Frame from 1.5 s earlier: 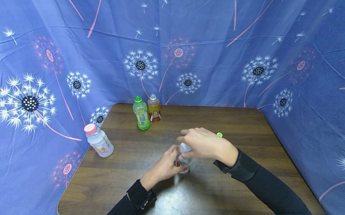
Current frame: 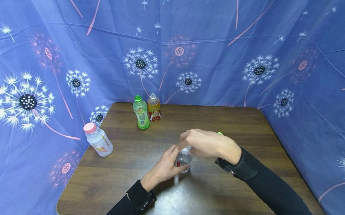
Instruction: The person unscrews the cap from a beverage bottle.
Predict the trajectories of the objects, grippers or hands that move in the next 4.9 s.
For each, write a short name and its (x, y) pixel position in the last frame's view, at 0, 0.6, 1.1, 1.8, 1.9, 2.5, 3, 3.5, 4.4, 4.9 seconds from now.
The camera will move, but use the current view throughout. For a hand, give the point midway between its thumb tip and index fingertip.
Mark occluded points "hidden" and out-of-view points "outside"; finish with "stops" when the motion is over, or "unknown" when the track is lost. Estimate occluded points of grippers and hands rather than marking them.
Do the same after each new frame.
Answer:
clear bottle with red and white label: (184, 161) (180, 153) (164, 140) (140, 126) (137, 123) (129, 116) (124, 114) (121, 114) (124, 118) (123, 116)
wide white bottle cap: (186, 149) (181, 140) (161, 126) (132, 109) (128, 107) (119, 101) (112, 100) (108, 102) stops
left hand: (189, 159) (182, 150) (162, 138) (133, 122) (130, 120) (121, 113) (115, 111) (111, 113) (107, 104) (124, 97)
right hand: (186, 154) (192, 145) (208, 148) (218, 154) (218, 154) (222, 155) (224, 157) (225, 158) stops

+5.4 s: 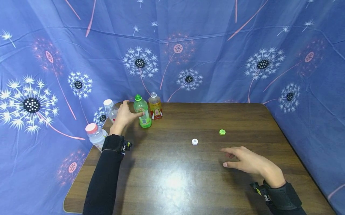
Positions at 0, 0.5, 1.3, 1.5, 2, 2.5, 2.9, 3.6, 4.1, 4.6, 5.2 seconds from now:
green plastic bottle: (142, 112) (142, 112) (147, 117) (151, 121) (165, 131) (178, 146) (185, 153) stops
small white bottle cap: (195, 142) (195, 142) (195, 142) (195, 142) (195, 142) (195, 142) (195, 142) (194, 142) (200, 141) (206, 136) (194, 137)
left hand: (135, 107) (140, 110) (147, 117) (151, 120) (166, 131) (179, 146) (186, 154) stops
right hand: (223, 159) (225, 161) (222, 157) (220, 155) (210, 151) (200, 146) (194, 144) (193, 145) (201, 143) (209, 140) (195, 140)

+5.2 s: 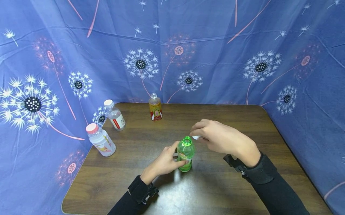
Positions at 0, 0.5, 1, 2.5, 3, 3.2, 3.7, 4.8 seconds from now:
small white bottle cap: (196, 137) (186, 143) stops
right hand: (196, 140) (187, 146) (185, 147) (185, 146) (185, 145) (185, 144) (186, 146) (188, 146)

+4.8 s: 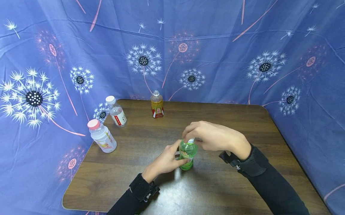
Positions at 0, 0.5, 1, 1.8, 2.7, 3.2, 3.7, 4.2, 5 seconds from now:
right hand: (192, 145) (189, 145) (185, 142) (190, 147) (189, 145) (191, 147) (189, 146) stops

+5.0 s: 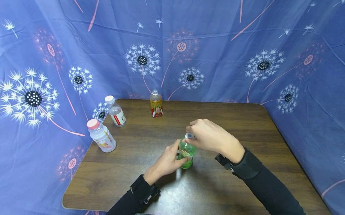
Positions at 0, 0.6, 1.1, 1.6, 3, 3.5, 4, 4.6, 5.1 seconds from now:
green plastic bottle: (187, 153) (164, 131) (144, 123) (132, 122) (131, 120) stops
small white bottle cap: (190, 136) (161, 115) (139, 108) (127, 109) (122, 106) stops
left hand: (190, 152) (164, 130) (142, 123) (130, 123) (119, 111) (150, 108) (155, 102) (155, 98) (158, 98)
right hand: (189, 143) (204, 131) (224, 133) (240, 137) (248, 151) (247, 152) (248, 154) (251, 156) (252, 157)

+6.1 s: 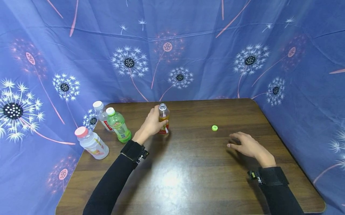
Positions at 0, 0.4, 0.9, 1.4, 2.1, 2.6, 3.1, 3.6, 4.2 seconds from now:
bottle with amber and red label: (164, 119) (169, 132) (174, 147) (176, 155) (177, 157) stops
lime green bottle cap: (215, 128) (215, 128) (215, 128) (213, 128) (213, 127) (206, 129) (192, 137) (178, 145) (176, 147)
left hand: (165, 114) (172, 125) (177, 141) (179, 150) (181, 154) stops
right hand: (231, 141) (224, 132) (216, 126) (212, 128) (214, 129) (208, 132) (193, 142) (179, 150) (176, 153)

